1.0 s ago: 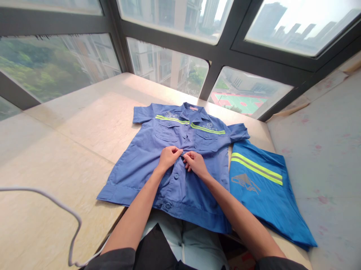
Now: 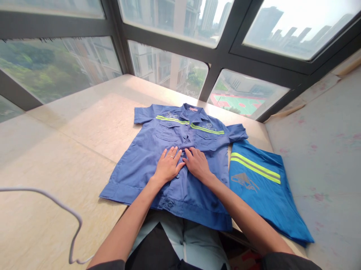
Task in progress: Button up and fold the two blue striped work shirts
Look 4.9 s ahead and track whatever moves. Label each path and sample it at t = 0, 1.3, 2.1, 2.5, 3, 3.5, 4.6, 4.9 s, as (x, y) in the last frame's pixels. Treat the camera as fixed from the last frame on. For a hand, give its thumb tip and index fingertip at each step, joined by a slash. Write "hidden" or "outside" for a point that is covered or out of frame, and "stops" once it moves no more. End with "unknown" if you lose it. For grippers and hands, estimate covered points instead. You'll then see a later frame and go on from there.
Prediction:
left hand: (183, 163)/(182, 151) (175, 160)/(170, 149) (153, 150)/(149, 140) (153, 151)/(148, 140) (152, 150)/(147, 140) (161, 141)/(159, 138) (184, 137)/(184, 139) (184, 137)/(185, 138)

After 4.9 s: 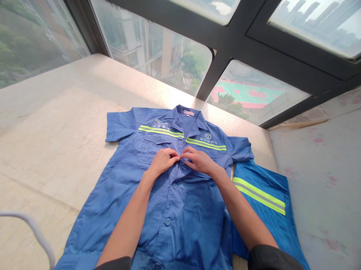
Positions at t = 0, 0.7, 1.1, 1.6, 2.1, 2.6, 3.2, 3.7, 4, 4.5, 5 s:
left hand: (178, 158)/(179, 159) (180, 157)/(179, 157) (182, 155)/(181, 155) (182, 152)/(180, 154) (184, 151)/(179, 151) (183, 153)/(179, 150) (181, 160)/(181, 149) (177, 158)/(183, 152) (177, 158)/(183, 153) (177, 158)/(181, 153) (177, 157)/(180, 154)
right hand: (186, 162)/(179, 159) (183, 159)/(181, 160) (186, 160)/(182, 159) (185, 156)/(181, 157) (184, 156)/(180, 156) (184, 156)/(178, 155) stops

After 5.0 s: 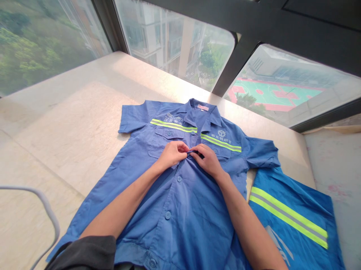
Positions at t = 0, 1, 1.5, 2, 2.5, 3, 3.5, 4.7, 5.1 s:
left hand: (186, 155)/(189, 152) (187, 155)/(187, 151) (187, 155)/(187, 151) (189, 153)/(188, 151) (187, 153)/(187, 156) (186, 154)/(185, 153) (187, 148)/(189, 140) (187, 146)/(180, 132) (187, 147)/(180, 132)
right hand: (191, 153)/(190, 152) (192, 153)/(190, 156) (191, 154)/(190, 157) (190, 154)/(191, 158) (191, 153)/(193, 158) (191, 151)/(192, 154) (187, 153)/(192, 154) (204, 146)/(210, 136) (204, 146)/(210, 136)

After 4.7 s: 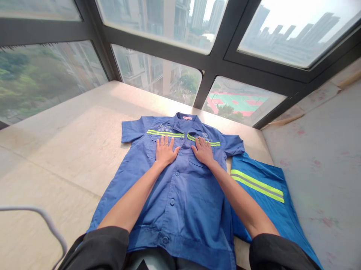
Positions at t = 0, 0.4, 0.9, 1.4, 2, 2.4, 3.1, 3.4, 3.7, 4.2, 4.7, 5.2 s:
right hand: (192, 146)/(196, 139) (193, 146)/(196, 139) (193, 147)/(196, 139) (193, 146)/(196, 139) (192, 146)/(195, 139) (192, 147)/(195, 139) (192, 143)/(187, 134) (189, 140)/(181, 133) (187, 139)/(181, 135) (187, 137)/(184, 137) stops

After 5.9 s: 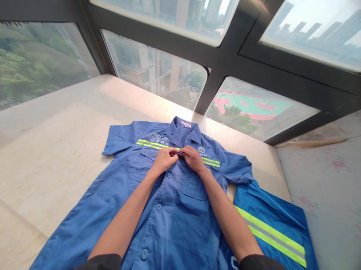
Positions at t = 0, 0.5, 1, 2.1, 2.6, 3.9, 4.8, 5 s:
left hand: (176, 156)/(180, 153) (174, 156)/(179, 154) (174, 156)/(179, 154) (173, 152)/(175, 149) (173, 151)/(176, 147) (174, 150)/(174, 146) (159, 172)/(159, 155) (154, 171)/(156, 155)
right hand: (181, 153)/(177, 153) (181, 153)/(177, 153) (180, 153)/(177, 153) (178, 155)/(178, 154) (178, 155)/(176, 155) (185, 149)/(183, 149) (168, 188)/(172, 169) (167, 210)/(172, 184)

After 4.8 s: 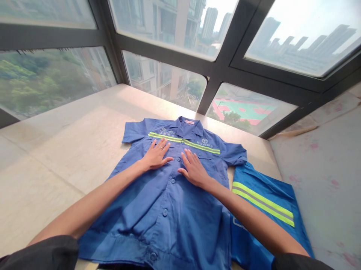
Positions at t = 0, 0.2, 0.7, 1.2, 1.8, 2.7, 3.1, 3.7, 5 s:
blue short-sleeved work shirt with chest pockets: (173, 181) (173, 181) (173, 181) (173, 181) (166, 180) (158, 180) (158, 179) (158, 181) (159, 177)
left hand: (171, 157)/(170, 144) (167, 157)/(167, 145) (173, 153)/(168, 144) (197, 161)/(195, 148) (190, 160)/(190, 148) (186, 161)/(187, 148) (186, 161)/(187, 148) (187, 161)/(187, 149) (215, 152)/(210, 142)
right hand: (178, 169)/(181, 154) (179, 186)/(182, 166) (195, 174)/(194, 159) (235, 151)/(242, 153) (243, 147)/(245, 149) (248, 161)/(245, 148) (223, 166)/(223, 163) (235, 158)/(233, 160) (230, 142)/(234, 145)

